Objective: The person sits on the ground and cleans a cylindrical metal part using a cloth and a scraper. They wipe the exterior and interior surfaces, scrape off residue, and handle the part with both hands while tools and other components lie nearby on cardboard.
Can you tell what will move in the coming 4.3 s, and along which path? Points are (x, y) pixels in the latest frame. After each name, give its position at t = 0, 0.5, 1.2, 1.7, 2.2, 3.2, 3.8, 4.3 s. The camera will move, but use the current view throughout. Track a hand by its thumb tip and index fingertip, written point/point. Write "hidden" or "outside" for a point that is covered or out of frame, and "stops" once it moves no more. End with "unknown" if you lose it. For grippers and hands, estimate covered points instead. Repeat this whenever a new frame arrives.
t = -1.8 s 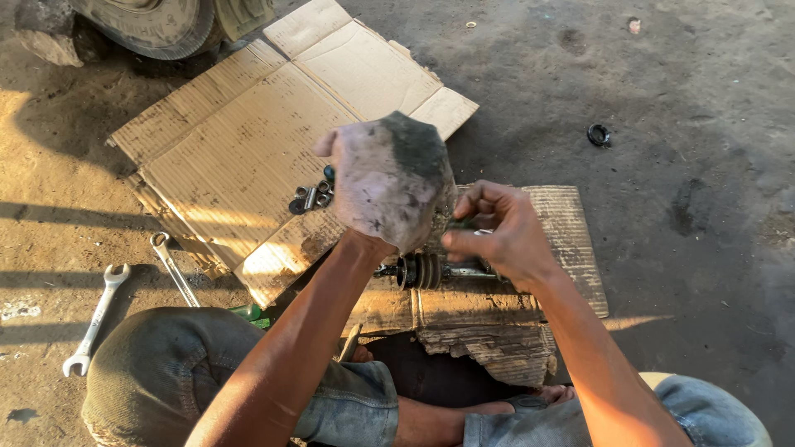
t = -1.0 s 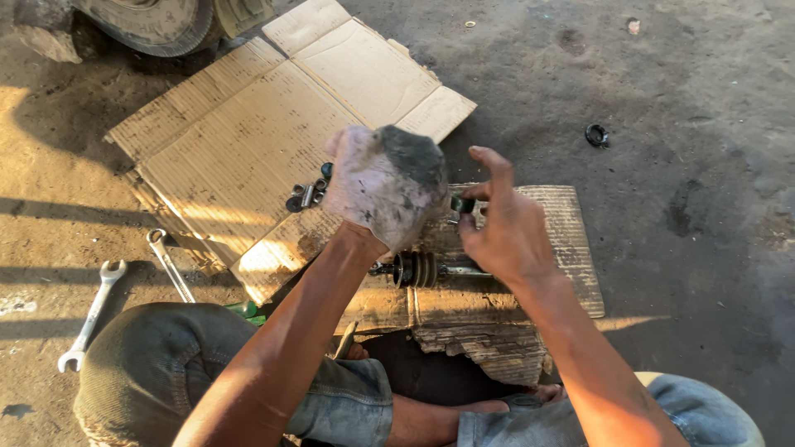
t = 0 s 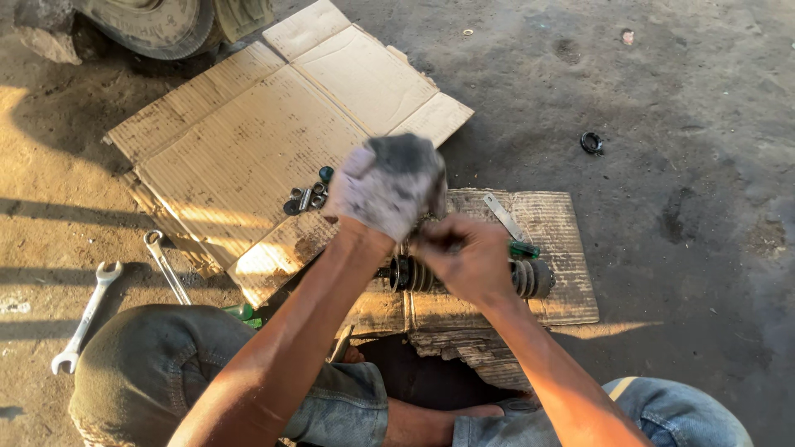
stained pink cloth rag: (390, 184) (371, 172) (219, 131) (285, 123) (339, 172) (387, 197) (392, 224) (420, 204)
small dark green cap: (403, 197) (391, 195) (351, 175) hidden hidden hidden (351, 174) (351, 174)
cylindrical metal joint housing: hidden (489, 252) (489, 252) (489, 252) (489, 252) (495, 206) (420, 200) (398, 194)
left hand: (377, 139)/(402, 134) (343, 135)/(380, 129) (191, 99)/(241, 96) (227, 97)/(273, 90) (295, 118)/(334, 123) (369, 136)/(415, 154) (394, 148)/(425, 169) (376, 143)/(391, 150)
right hand: (418, 240)/(426, 231) (389, 206)/(394, 200) (350, 192)/(355, 166) (480, 213)/(488, 196) (483, 234)/(513, 235) (483, 191)/(504, 174) (449, 223)/(447, 200) (510, 195)/(514, 189)

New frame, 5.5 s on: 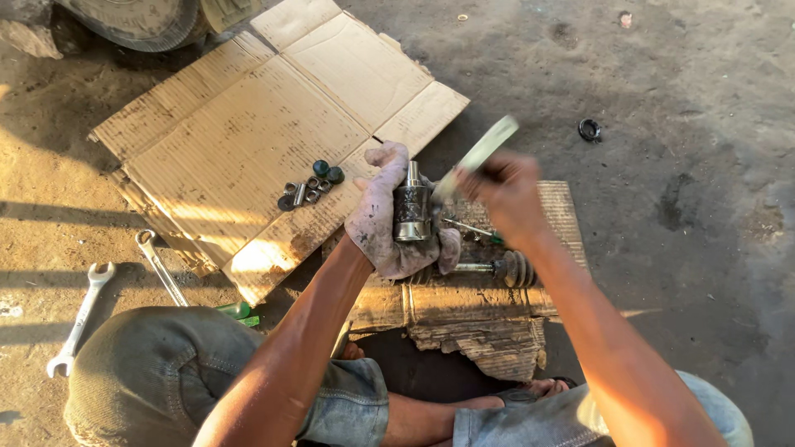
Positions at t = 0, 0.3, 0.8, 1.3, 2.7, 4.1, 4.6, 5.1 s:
stained pink cloth rag: (388, 230) (392, 229) (398, 231) (393, 233) (400, 241) (407, 241) stops
cylindrical metal joint housing: (411, 207) (417, 206) (425, 217) (418, 212) stops
flat metal scraper blade: (475, 158) (476, 154) (457, 169) (442, 182) (454, 164) (451, 162) (449, 164) (455, 155)
left hand: (400, 144)/(432, 180) (408, 146)/(442, 182) (416, 159)/(407, 177) (406, 153)/(419, 178) (395, 168)/(375, 179) (391, 157)/(423, 179) (385, 164)/(413, 184) (382, 165)/(407, 185)
right hand: (454, 178)/(456, 179) (449, 182)/(448, 180) (447, 188)/(448, 188) (439, 203)/(436, 196) (444, 186)/(440, 184) (433, 196)/(433, 195) (435, 196)/(435, 194) (435, 196)/(433, 188)

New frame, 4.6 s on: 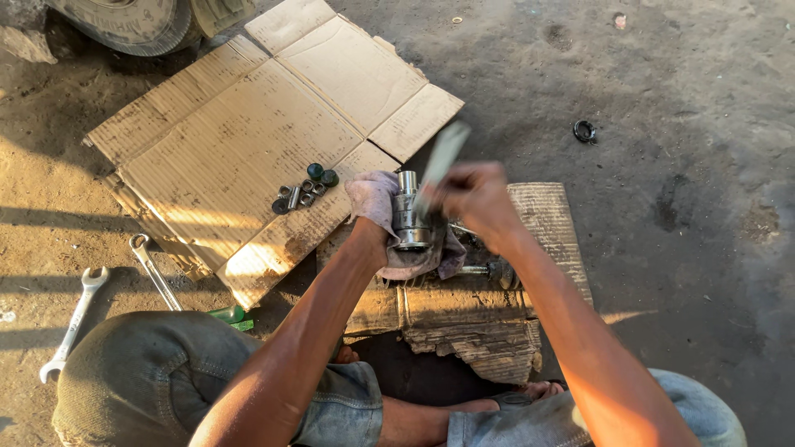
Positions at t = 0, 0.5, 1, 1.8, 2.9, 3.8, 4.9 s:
stained pink cloth rag: (400, 246) (401, 249) (405, 256) (412, 255) stops
flat metal scraper blade: (441, 165) (447, 157) (450, 153) (448, 148) (433, 169) (444, 172) (426, 190)
left hand: (378, 166)/(406, 186) (375, 168)/(400, 187) (391, 179)/(400, 185) (389, 172)/(410, 191) (382, 171)/(413, 188) (375, 161)/(412, 185) (389, 171)/(421, 193)

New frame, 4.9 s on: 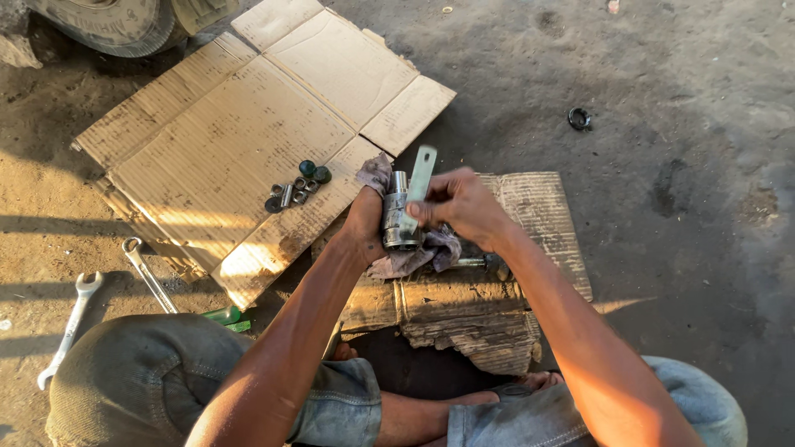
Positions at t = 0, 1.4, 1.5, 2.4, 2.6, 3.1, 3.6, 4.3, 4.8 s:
stained pink cloth rag: (412, 253) (418, 253) (417, 254) (419, 255) (418, 253) (419, 253) (421, 247) (415, 249) (504, 169)
cylindrical metal joint housing: (399, 216) (413, 219) (414, 218) (401, 217) (398, 215) (398, 215) (385, 209) (395, 197) (378, 187)
flat metal scraper blade: (419, 186) (449, 153) (444, 166) (430, 179) (422, 186) (427, 171) (438, 165) (443, 177) (588, 122)
left hand: (382, 168)/(414, 189) (407, 168)/(408, 196) (409, 167)/(416, 194) (396, 168)/(416, 189) (395, 166)/(414, 188) (394, 160)/(412, 181) (368, 166)/(397, 179) (382, 160)/(393, 167) (370, 158)/(384, 156)
right hand: (420, 197)/(415, 192) (433, 179)/(432, 181) (431, 183)/(431, 186) (430, 194)/(423, 192) (419, 204)/(418, 202) (413, 202)/(411, 201) (431, 187)/(431, 192) (435, 187)/(429, 192) (567, 137)/(564, 139)

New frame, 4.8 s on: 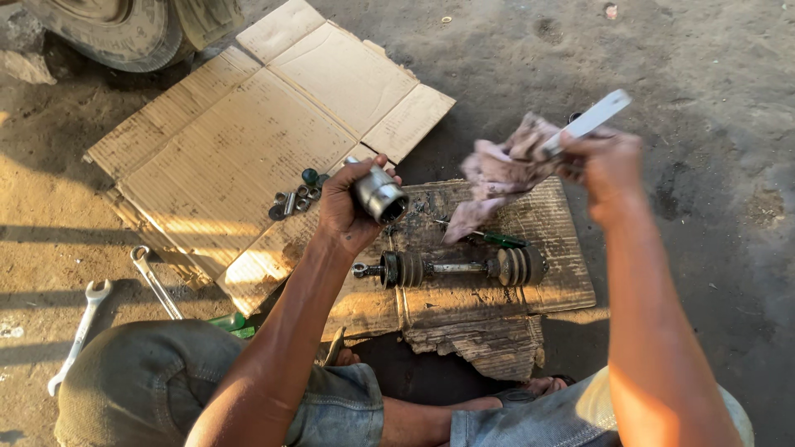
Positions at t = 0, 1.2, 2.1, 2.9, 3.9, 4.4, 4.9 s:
cylindrical metal joint housing: (378, 191) (401, 191) (398, 198) (398, 201) (380, 176) (378, 198) (375, 198)
flat metal scraper blade: (586, 123) (465, 164) (453, 167) (443, 164) (462, 178) (464, 171) (438, 187)
left hand: (370, 162)/(384, 160) (402, 181)/(394, 161) (405, 172)/(398, 187) (408, 179)/(404, 192) (357, 155)/(383, 172) (367, 156)/(386, 174) (360, 162)/(372, 176)
right hand: (565, 139)/(562, 141) (442, 178)/(441, 193) (433, 186)/(436, 203) (425, 185)/(433, 192) (432, 193)/(437, 197) (449, 176)/(448, 188) (419, 201)/(419, 198)

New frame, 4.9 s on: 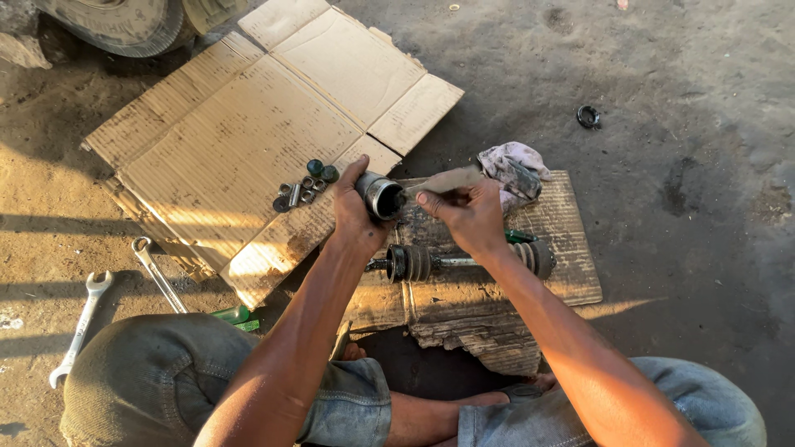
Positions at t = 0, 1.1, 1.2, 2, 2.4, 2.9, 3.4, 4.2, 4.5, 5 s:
cylindrical metal joint housing: (379, 194) (389, 202) (390, 204) (394, 199) (394, 198) (399, 202) (400, 200) (389, 199) (393, 197) (386, 196)
flat metal scraper blade: (443, 183) (411, 225) (413, 226) (423, 205) (418, 212) (423, 214) (428, 217) (430, 193) (421, 200) (448, 197)
left hand: (364, 156)/(376, 171) (388, 167)/(388, 176) (389, 167)/(389, 177) (382, 169)/(393, 183) (380, 168)/(400, 184) (386, 169)/(396, 184) (384, 168)/(391, 184) (373, 167)/(390, 178) (375, 164)/(395, 177) (367, 162)/(387, 178)
right hand: (424, 197)/(424, 193) (424, 229)/(405, 224) (427, 228)/(408, 226) (404, 212)/(415, 203) (430, 218)/(414, 202) (434, 221)/(415, 211) (441, 221)/(421, 212) (429, 202)/(429, 201) (411, 208)/(414, 201) (447, 197)/(449, 206)

